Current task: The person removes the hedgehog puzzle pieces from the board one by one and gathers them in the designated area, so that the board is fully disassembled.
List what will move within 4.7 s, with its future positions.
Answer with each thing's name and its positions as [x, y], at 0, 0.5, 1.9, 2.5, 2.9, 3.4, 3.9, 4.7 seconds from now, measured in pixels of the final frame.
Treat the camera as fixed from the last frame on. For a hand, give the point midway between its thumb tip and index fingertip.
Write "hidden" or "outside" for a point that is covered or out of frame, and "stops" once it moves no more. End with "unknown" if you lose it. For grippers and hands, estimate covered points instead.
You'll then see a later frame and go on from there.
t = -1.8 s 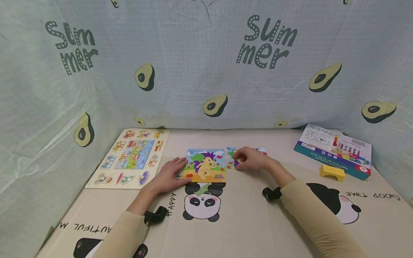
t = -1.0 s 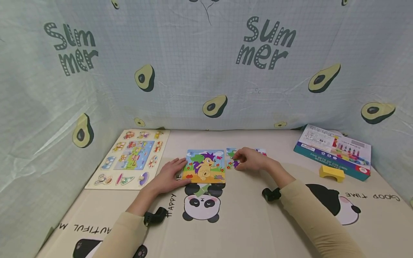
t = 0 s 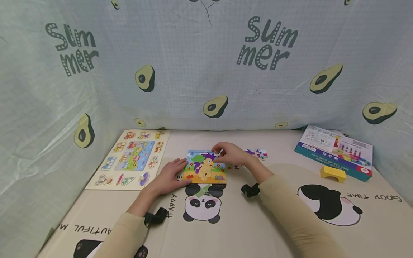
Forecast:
jigsaw piece with hedgehog face: [206, 166] [206, 166] [206, 165] [206, 161] [209, 159] [227, 154] [238, 156] [250, 163]
right hand: [210, 157] [203, 158] [201, 162] [201, 158] [204, 154] [220, 150] [234, 150] [245, 156]

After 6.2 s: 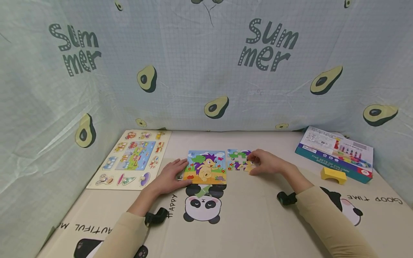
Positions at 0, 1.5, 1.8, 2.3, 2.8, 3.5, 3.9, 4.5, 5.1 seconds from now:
blue-green jigsaw edge piece with flower: [220, 166] [220, 166] [220, 166] [220, 165] [220, 164] [220, 163] [225, 162] [239, 162] [258, 164]
right hand: [246, 166] [212, 165] [212, 166] [212, 165] [212, 163] [212, 161] [218, 159] [234, 159] [252, 163]

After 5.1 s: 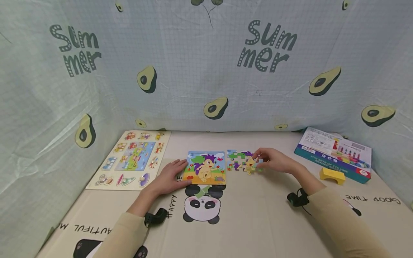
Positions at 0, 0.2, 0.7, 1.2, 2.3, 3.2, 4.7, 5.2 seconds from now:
blue-green jigsaw edge piece with flower: [257, 164] [261, 166] [263, 167] [264, 168] [265, 168] hidden [265, 168] [265, 168]
right hand: [252, 163] [256, 164] [259, 165] [260, 165] [261, 164] [216, 154] [189, 172] [189, 174]

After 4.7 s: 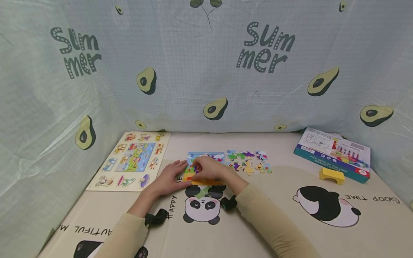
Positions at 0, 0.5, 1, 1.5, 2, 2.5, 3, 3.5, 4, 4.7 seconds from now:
orange jigsaw corner piece with red leaf: [190, 176] [190, 176] [191, 176] [190, 175] [191, 174] [204, 171] [222, 174] [233, 177] [234, 180] [233, 181]
right hand: [189, 172] [189, 175] [188, 173] [189, 170] [190, 167] [202, 164] [220, 167] [230, 171] [231, 174] [231, 180]

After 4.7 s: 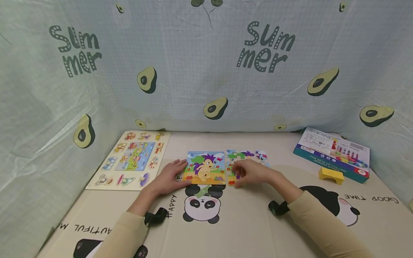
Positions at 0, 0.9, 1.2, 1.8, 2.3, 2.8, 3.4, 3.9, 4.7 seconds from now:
right hand: [230, 180] [227, 172] [218, 166] [199, 167] [197, 173] [198, 175] [198, 175] [198, 174] [199, 172]

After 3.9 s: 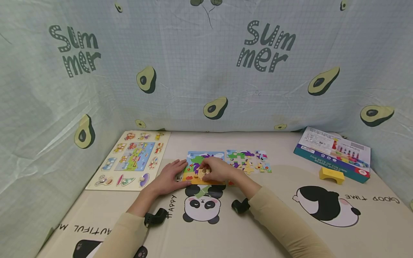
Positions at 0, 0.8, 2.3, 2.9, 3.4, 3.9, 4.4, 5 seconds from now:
orange jigsaw piece with hedgehog feet: [204, 176] [205, 174] [232, 171] [246, 176] [250, 179] stops
right hand: [198, 174] [199, 172] [228, 169] [243, 173] [247, 177] stops

